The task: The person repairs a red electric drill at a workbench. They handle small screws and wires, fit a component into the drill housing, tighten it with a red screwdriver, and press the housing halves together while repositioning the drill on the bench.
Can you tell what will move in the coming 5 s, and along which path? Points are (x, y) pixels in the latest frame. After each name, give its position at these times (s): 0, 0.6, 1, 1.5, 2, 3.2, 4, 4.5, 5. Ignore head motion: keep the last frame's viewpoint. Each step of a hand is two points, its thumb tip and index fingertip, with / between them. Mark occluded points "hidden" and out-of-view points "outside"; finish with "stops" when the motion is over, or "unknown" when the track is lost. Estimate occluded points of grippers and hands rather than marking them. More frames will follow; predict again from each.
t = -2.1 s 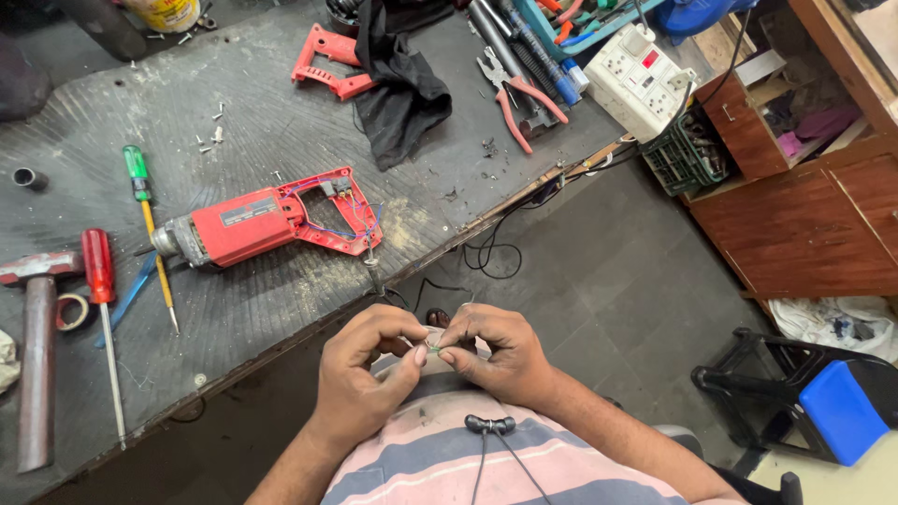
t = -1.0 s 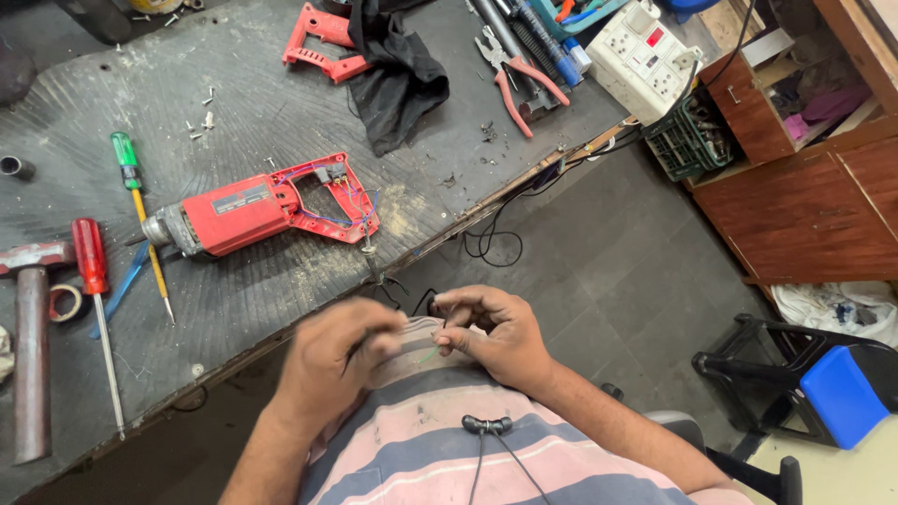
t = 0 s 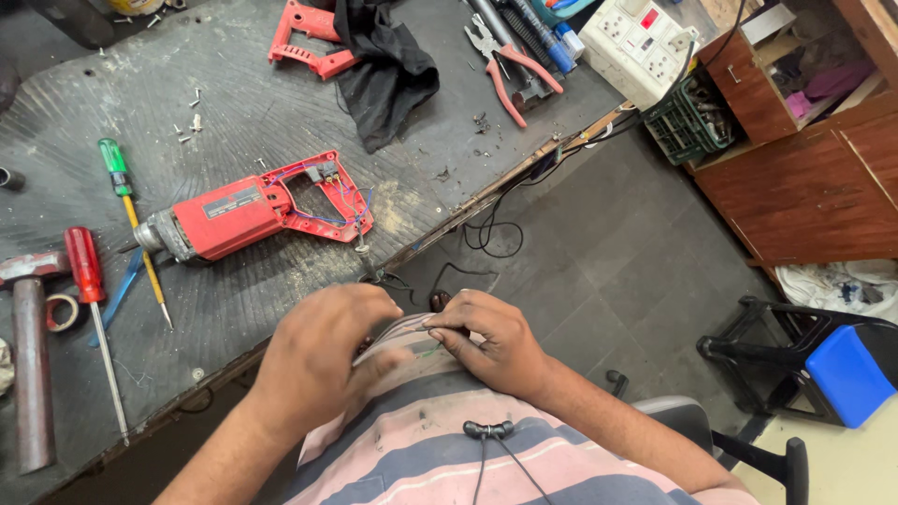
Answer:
black power cord: (449, 267) (459, 273) (421, 273) (455, 262) (446, 291) (451, 266) (441, 270) (437, 279) (434, 281)
left hand: (399, 354)/(381, 316) (386, 334)/(378, 336) (379, 351)/(393, 328) (394, 337)/(381, 343) (389, 352)/(392, 344) (401, 356)/(398, 350) (418, 332)/(422, 331) (408, 347)/(403, 324) (409, 360)/(401, 343)
right hand: (439, 335)/(431, 321) (423, 339)/(417, 327) (425, 340)/(419, 326) (430, 348)/(425, 333) (429, 347)/(428, 335) (441, 349)/(441, 337) (441, 344)/(439, 334) (435, 351)/(436, 339) (431, 352)/(428, 340)

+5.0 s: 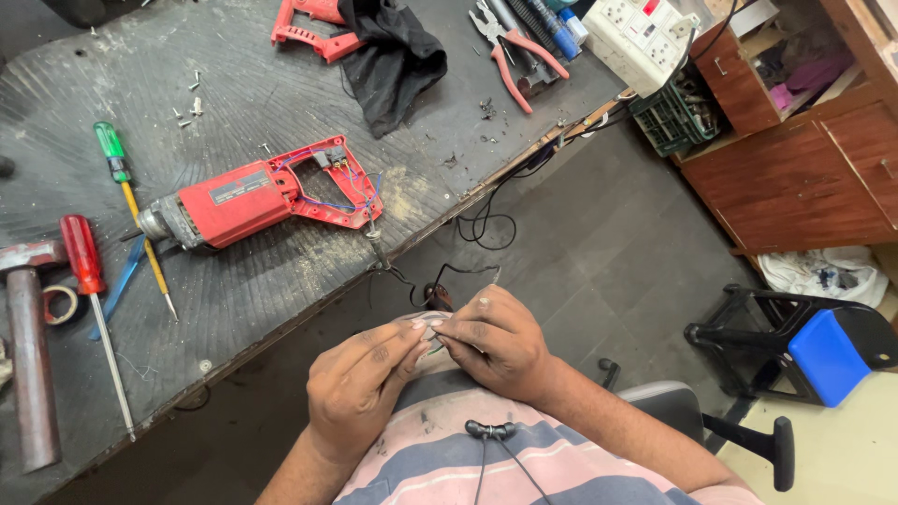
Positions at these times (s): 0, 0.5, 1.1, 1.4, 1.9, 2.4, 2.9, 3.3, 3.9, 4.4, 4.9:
black power cord: (446, 267) (433, 272) (383, 295) (398, 282) (573, 175) (564, 151) (555, 156) (565, 162) (562, 166) (560, 163) (567, 159)
left hand: (424, 346)/(417, 328) (414, 353)/(407, 338) (399, 355)/(393, 341) (392, 332)/(388, 321) (278, 275)/(280, 273) (257, 294)/(262, 289) stops
right hand: (443, 338)/(442, 326) (437, 345)/(435, 330) (441, 347)/(440, 333) (447, 332)/(446, 322) (715, 37)/(723, 30) (639, 20)/(644, 19) (628, 20)/(633, 17) (627, 22)/(631, 20) (630, 24)/(634, 26) (642, 21)/(641, 21) (643, 14)/(639, 18)

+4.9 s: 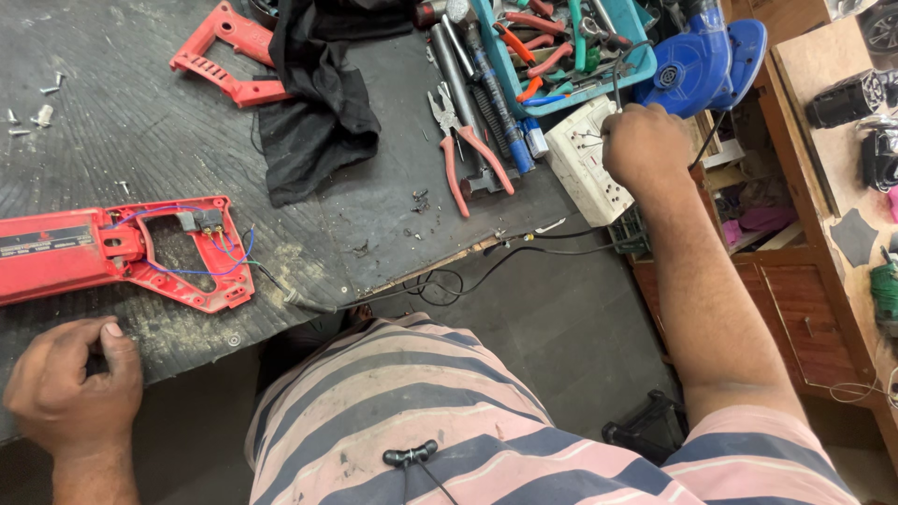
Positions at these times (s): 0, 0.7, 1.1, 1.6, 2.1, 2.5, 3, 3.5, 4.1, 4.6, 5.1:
black power cord: (514, 251) (504, 246) (488, 248) stops
left hand: (99, 336)/(107, 333) (109, 326)/(108, 327) (135, 317)/(114, 309) (145, 318)/(132, 314) (128, 309)/(99, 307) (115, 308)/(91, 304) (92, 313)/(40, 297) (102, 318)/(64, 300) (110, 317)/(103, 307) (109, 316)/(101, 305) (110, 308)/(102, 298)
right hand: (616, 136)/(612, 137) (598, 131)/(595, 129) (595, 129)/(601, 128) (592, 130)/(598, 128) (592, 132)/(599, 131) (594, 132)/(601, 132) (594, 132)/(601, 133) (595, 133)/(601, 133) (596, 133)/(602, 132) (594, 135)/(600, 134) (593, 131)/(596, 124)

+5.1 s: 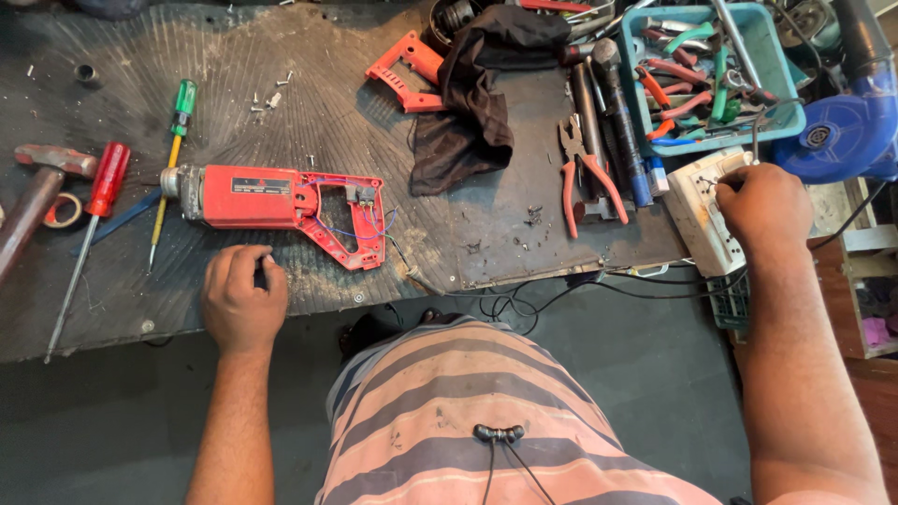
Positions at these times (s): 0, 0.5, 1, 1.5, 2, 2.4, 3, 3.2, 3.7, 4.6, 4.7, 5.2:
black power cord: (584, 283) (585, 282) (584, 282) (578, 282) (570, 293) (615, 286) (604, 296) (633, 306) (583, 297) (587, 301) stops
left hand: (266, 255)/(264, 246) (268, 255)/(264, 245) (263, 257)/(261, 247) (263, 256)/(261, 247) (257, 263)/(256, 252) (238, 277)/(244, 268) (239, 274)/(244, 265) (253, 265)/(251, 260) (255, 271)/(253, 259) stops
right hand: (717, 185)/(722, 178) (719, 183)/(724, 177) (717, 185)/(721, 180) (714, 179)/(721, 183) (721, 201)/(712, 189) (707, 204)/(726, 206) (702, 208)/(715, 201) (705, 212)/(715, 205) (713, 222)/(715, 212) stops

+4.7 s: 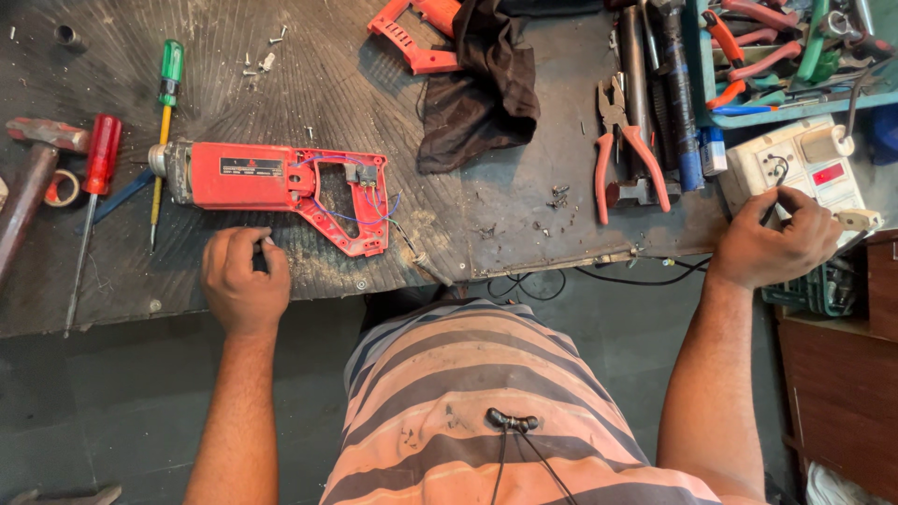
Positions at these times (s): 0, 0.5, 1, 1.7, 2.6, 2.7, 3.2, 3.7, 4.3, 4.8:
black power cord: (617, 279) (620, 279) (624, 279) (623, 277) (498, 288) (496, 296) (500, 294) (482, 291) (424, 243) (414, 238)
left hand: (265, 245)/(262, 233) (266, 245)/(263, 235) (268, 243)/(265, 233) (277, 239)/(272, 230) (313, 238)/(309, 233) (316, 239)/(312, 232) (324, 237)/(320, 232) (321, 245)/(317, 239) (387, 261)/(374, 235) (365, 250)/(362, 245)
right hand: (782, 198)/(782, 188) (781, 198)/(782, 189) (778, 196)/(783, 187) (779, 186)/(782, 183) (578, 273)/(595, 259) (548, 292)/(559, 282) (514, 321)/(544, 305) (496, 301)/(521, 279) (424, 252)/(437, 244) (411, 252)/(408, 214)

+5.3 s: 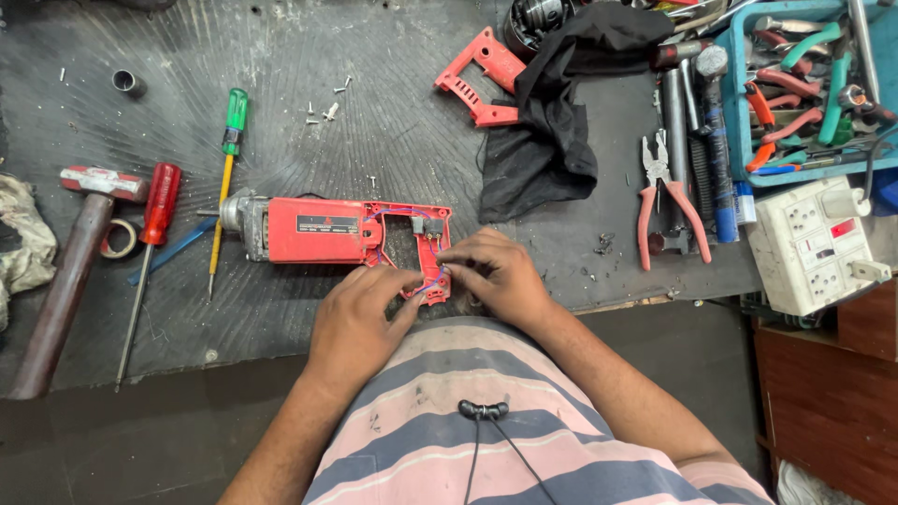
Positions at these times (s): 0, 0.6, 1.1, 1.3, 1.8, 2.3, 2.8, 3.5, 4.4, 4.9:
black power cord: (455, 268) (456, 275) (461, 276) (462, 277) (470, 281) (461, 290) (456, 279) (460, 282) (460, 290) (450, 293)
roll of black electrical tape: (118, 238) (118, 238) (118, 238) (118, 238) (118, 238) (123, 235) (370, 315) (440, 337) (435, 301) (432, 297)
left hand: (421, 303)/(416, 279) (440, 293)/(428, 278) (445, 292)/(432, 283) (443, 289)/(433, 283) (287, 241)/(283, 241) (141, 250)/(117, 231) (358, 352)/(353, 324) (434, 372)/(431, 347) (448, 325)/(425, 314) (442, 323)/(424, 310)
right hand: (452, 271)/(445, 255) (454, 282)/(455, 267) (473, 278)/(455, 264) (464, 272)/(458, 259) (472, 275)/(465, 265) (465, 286)/(457, 277) (450, 292)/(450, 266) (466, 332)/(470, 324) (455, 282)/(451, 265) (446, 287)/(440, 279)

